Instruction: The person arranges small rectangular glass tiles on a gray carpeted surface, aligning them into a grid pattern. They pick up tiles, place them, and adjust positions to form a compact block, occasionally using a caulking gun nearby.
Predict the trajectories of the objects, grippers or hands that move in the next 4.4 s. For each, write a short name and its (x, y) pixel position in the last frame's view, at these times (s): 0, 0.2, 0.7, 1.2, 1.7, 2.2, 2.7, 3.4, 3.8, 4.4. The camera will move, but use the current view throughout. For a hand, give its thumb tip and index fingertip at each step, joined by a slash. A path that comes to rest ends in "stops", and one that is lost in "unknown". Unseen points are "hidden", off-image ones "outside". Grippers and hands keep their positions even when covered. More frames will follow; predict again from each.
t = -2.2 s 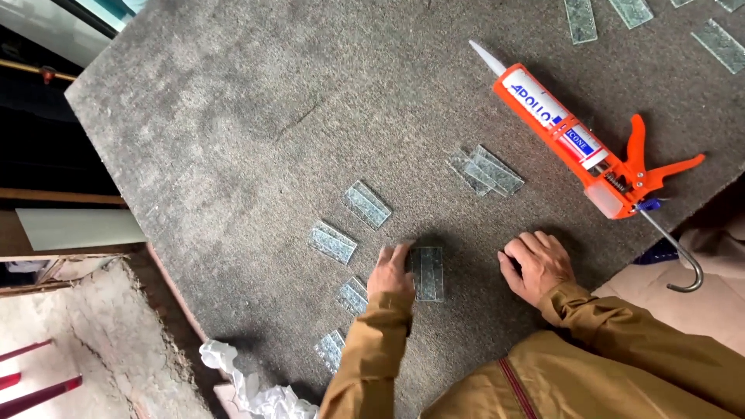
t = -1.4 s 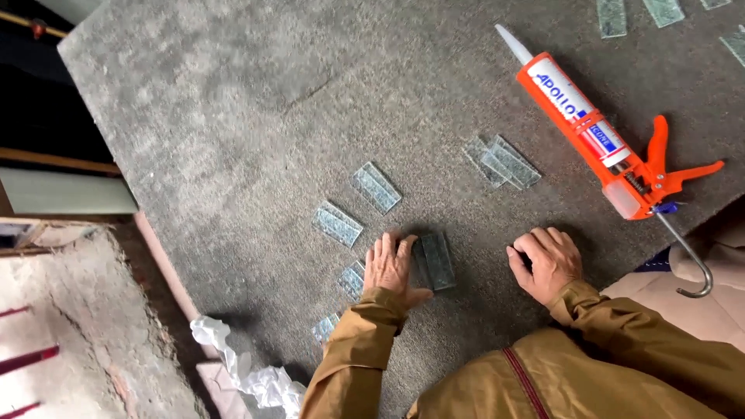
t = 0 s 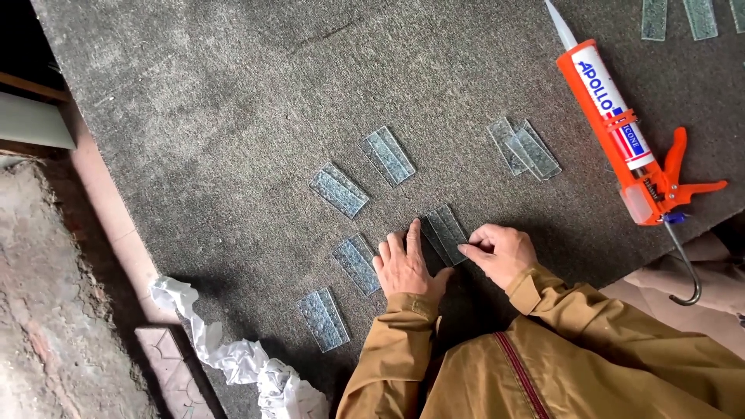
rectangular glass tile: (448, 234) (447, 234) (449, 236) (449, 235) (448, 236) (450, 238) (450, 239) (468, 249) (474, 248) (285, 248)
rectangular glass tile: (439, 239) (438, 239) (441, 240) (440, 240) (439, 239) (440, 241) (441, 243) (460, 254) (466, 253) (275, 252)
left hand: (450, 276)/(416, 220) (449, 276)/(418, 214) (450, 274)/(426, 213) (454, 275)/(424, 212) (454, 274)/(424, 214) (438, 262)/(415, 218) (427, 239)/(412, 229) (427, 246)/(429, 241) (438, 250)/(437, 242) (256, 241)/(254, 239)
right hand: (466, 248)/(472, 243) (464, 247)/(470, 242) (462, 246)/(467, 241) (460, 246)/(467, 242) (461, 246)/(467, 243) (477, 245)/(479, 242) (497, 272)/(495, 267) (497, 292)/(481, 278) (503, 295)/(486, 276) (516, 284)/(499, 272)

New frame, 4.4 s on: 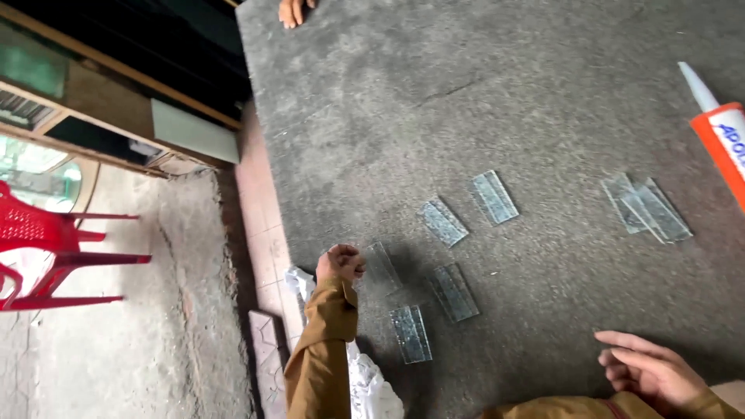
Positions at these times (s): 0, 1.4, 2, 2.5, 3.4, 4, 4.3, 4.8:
rectangular glass tile: (383, 265) (368, 276) stops
rectangular glass tile: (375, 268) (360, 278) stops
glued pair of glass tiles: (410, 334) (410, 334) (395, 338) (382, 333) (380, 321) stops
glued pair of glass tiles: (453, 292) (453, 292) (453, 292) (453, 292) (452, 296) (395, 268) hidden hidden
left hand: (361, 256)/(359, 253) (405, 370)/(380, 305) (396, 368)/(375, 309) (376, 363)/(365, 307) (458, 331)/(437, 258) (395, 303)/(386, 236) (441, 279)/(407, 212) (459, 250)/(424, 186)

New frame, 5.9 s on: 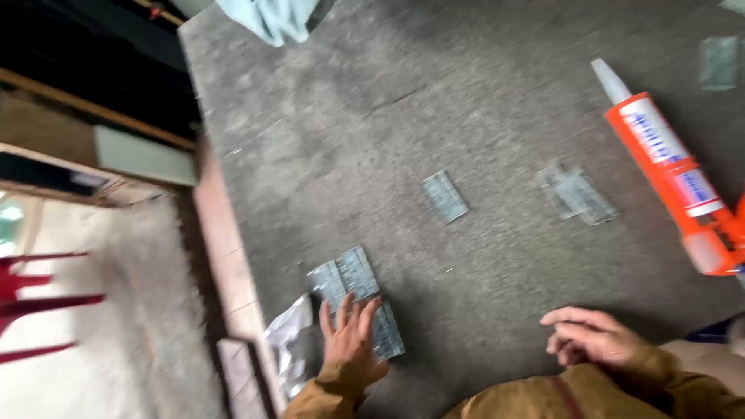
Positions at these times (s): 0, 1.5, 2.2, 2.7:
glued pair of glass tiles: (385, 331) (405, 309) stops
rectangular glass tile: (588, 196) (593, 143) (574, 136) (574, 136)
right hand: (556, 328)/(540, 325) (604, 159)/(587, 170) (686, 86)/(712, 80) (629, 188)/(639, 202)

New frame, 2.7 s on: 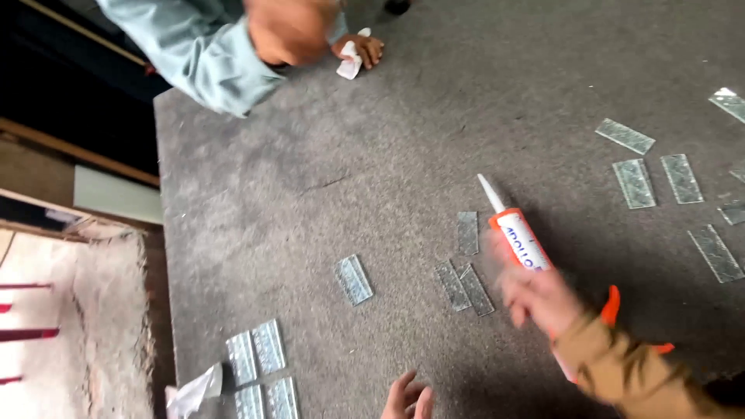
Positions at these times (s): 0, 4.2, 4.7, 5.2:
orange caulking gun: (533, 268) (493, 414) (489, 402) (509, 373)
left hand: (428, 383)/(416, 374) (402, 400)/(416, 387) (400, 390)/(415, 379) (400, 387)/(412, 372)

